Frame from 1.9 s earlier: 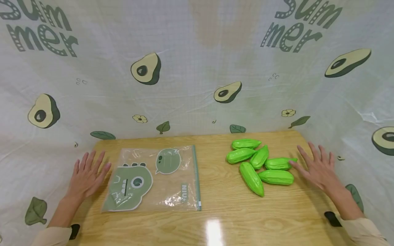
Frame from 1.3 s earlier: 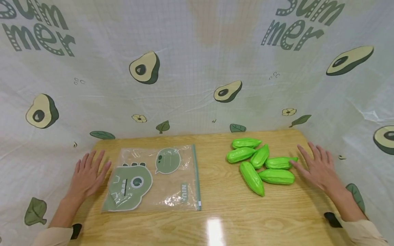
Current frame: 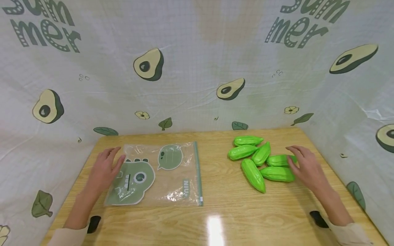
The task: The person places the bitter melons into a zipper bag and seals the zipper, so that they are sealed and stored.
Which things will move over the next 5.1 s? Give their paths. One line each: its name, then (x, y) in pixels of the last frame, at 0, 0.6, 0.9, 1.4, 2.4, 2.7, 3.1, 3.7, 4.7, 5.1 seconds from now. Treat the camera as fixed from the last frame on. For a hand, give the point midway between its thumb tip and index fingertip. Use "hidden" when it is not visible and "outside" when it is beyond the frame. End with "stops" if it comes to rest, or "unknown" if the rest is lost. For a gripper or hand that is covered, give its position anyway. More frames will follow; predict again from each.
left hand: (120, 154) (135, 154) (141, 155) (152, 154) (171, 153) (176, 154) (182, 156) (191, 159) (199, 170) (200, 172)
right hand: (292, 154) (279, 155) (273, 155) (264, 156) (240, 158) (233, 159) (226, 159) (216, 162) (211, 168) (211, 169)

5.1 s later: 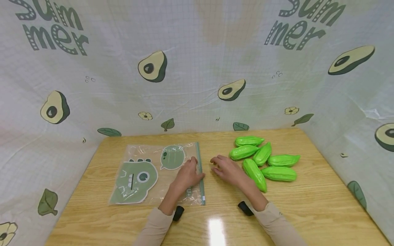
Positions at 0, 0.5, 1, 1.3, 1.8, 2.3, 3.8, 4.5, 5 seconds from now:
clear zipper bag with green dinosaur print: (160, 173) (160, 174) (161, 173) (163, 171) (166, 169) (168, 169) stops

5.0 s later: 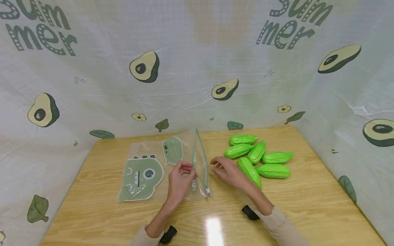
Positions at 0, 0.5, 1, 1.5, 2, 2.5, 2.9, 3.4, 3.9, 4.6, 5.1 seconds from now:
green bitter melon: (249, 172) (249, 172) (249, 172) (249, 172) (249, 172) (249, 171) (249, 171) (247, 170) (242, 167) (230, 162) (222, 160)
right hand: (212, 168) (222, 168) (232, 168) (242, 169) (249, 173) (252, 177) (252, 177) (251, 176) (246, 172) (235, 167) (227, 166)

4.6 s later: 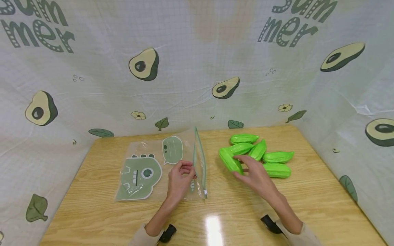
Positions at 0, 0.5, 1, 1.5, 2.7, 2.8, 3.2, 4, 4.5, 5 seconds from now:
green bitter melon: (231, 161) (222, 160) (215, 161) (210, 162) (204, 160) (203, 159) (201, 159) (198, 159) (195, 159) (193, 158)
right hand: (236, 167) (227, 166) (219, 167) (214, 167) (207, 164) (206, 164) (204, 163) (201, 161) (199, 161) (198, 159)

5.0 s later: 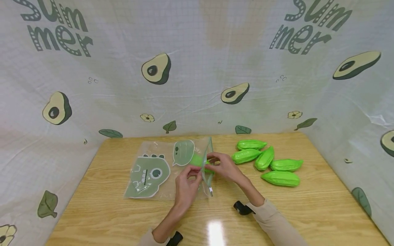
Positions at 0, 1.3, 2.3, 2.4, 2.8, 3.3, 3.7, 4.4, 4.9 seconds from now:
green bitter melon: (201, 162) (192, 164) (188, 166) stops
right hand: (206, 163) (201, 164) (201, 166) (201, 165) (205, 164) (213, 162) (221, 160) (235, 157) (242, 155)

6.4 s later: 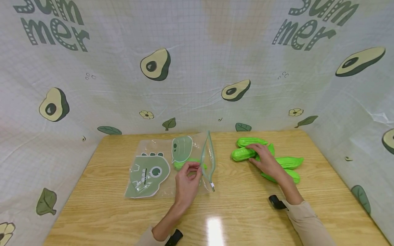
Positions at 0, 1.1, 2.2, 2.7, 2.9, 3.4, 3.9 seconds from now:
green bitter melon: (244, 154) (241, 155) (235, 154) (232, 152) (229, 152) (223, 152) (216, 153)
right hand: (251, 155) (245, 157) (241, 155) (236, 154) (234, 154) (226, 154) (220, 155)

